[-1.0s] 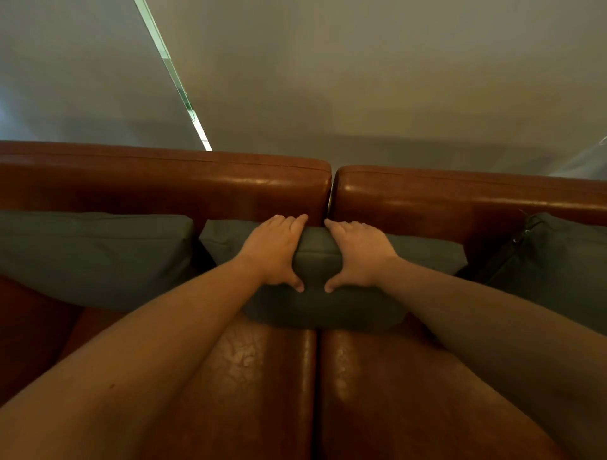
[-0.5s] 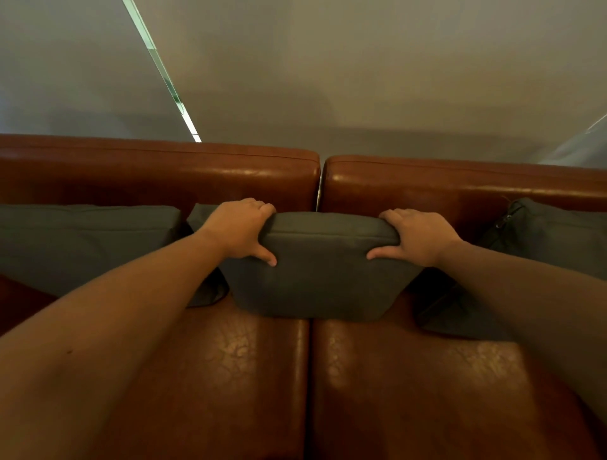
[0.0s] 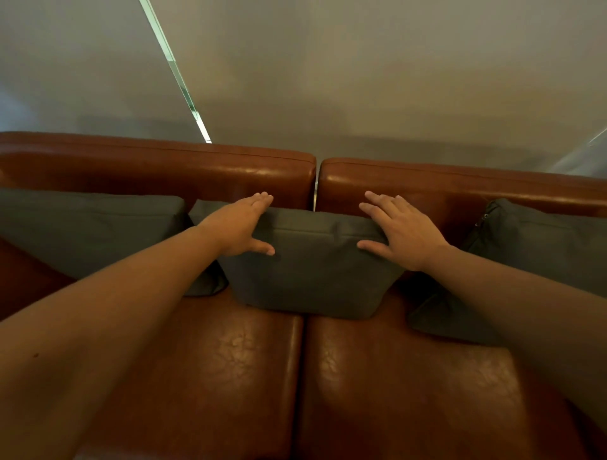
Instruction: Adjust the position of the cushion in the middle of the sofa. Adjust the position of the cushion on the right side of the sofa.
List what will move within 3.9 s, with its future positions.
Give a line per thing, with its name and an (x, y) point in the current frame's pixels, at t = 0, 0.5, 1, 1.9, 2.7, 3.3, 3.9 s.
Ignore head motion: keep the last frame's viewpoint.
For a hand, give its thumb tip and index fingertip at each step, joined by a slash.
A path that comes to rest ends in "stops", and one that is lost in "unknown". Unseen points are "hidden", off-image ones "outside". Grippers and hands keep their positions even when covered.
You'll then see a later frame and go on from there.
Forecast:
dark gray square cushion: (536, 261) (536, 261) (536, 261) (525, 280) (552, 308) (520, 357) (475, 350)
left hand: (273, 254)/(271, 192) (343, 284)/(344, 216) (477, 338)/(493, 260) (604, 301)/(589, 222) outside/(602, 266) outside/(513, 363) outside/(510, 336)
right hand: (358, 242)/(361, 201) (439, 303)/(431, 256) (602, 385)/outside outside outside (601, 431)/(536, 338) outside/(547, 308)

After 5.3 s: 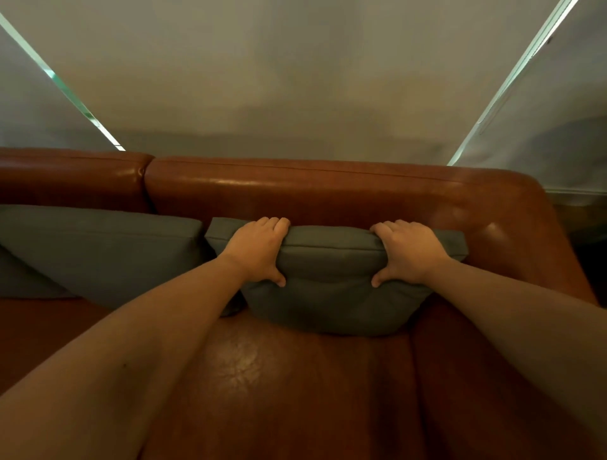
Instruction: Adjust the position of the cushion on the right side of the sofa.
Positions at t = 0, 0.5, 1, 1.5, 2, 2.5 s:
left hand: (287, 285)/(289, 226) (287, 290)/(285, 230) (290, 284)/(285, 225) (287, 282)/(280, 217) (285, 286)/(277, 232) (274, 293)/(271, 222)
right hand: (368, 288)/(370, 232) (367, 293)/(369, 230) (374, 289)/(380, 229) (388, 290)/(393, 231) (388, 298)/(398, 242) (387, 298)/(387, 232)

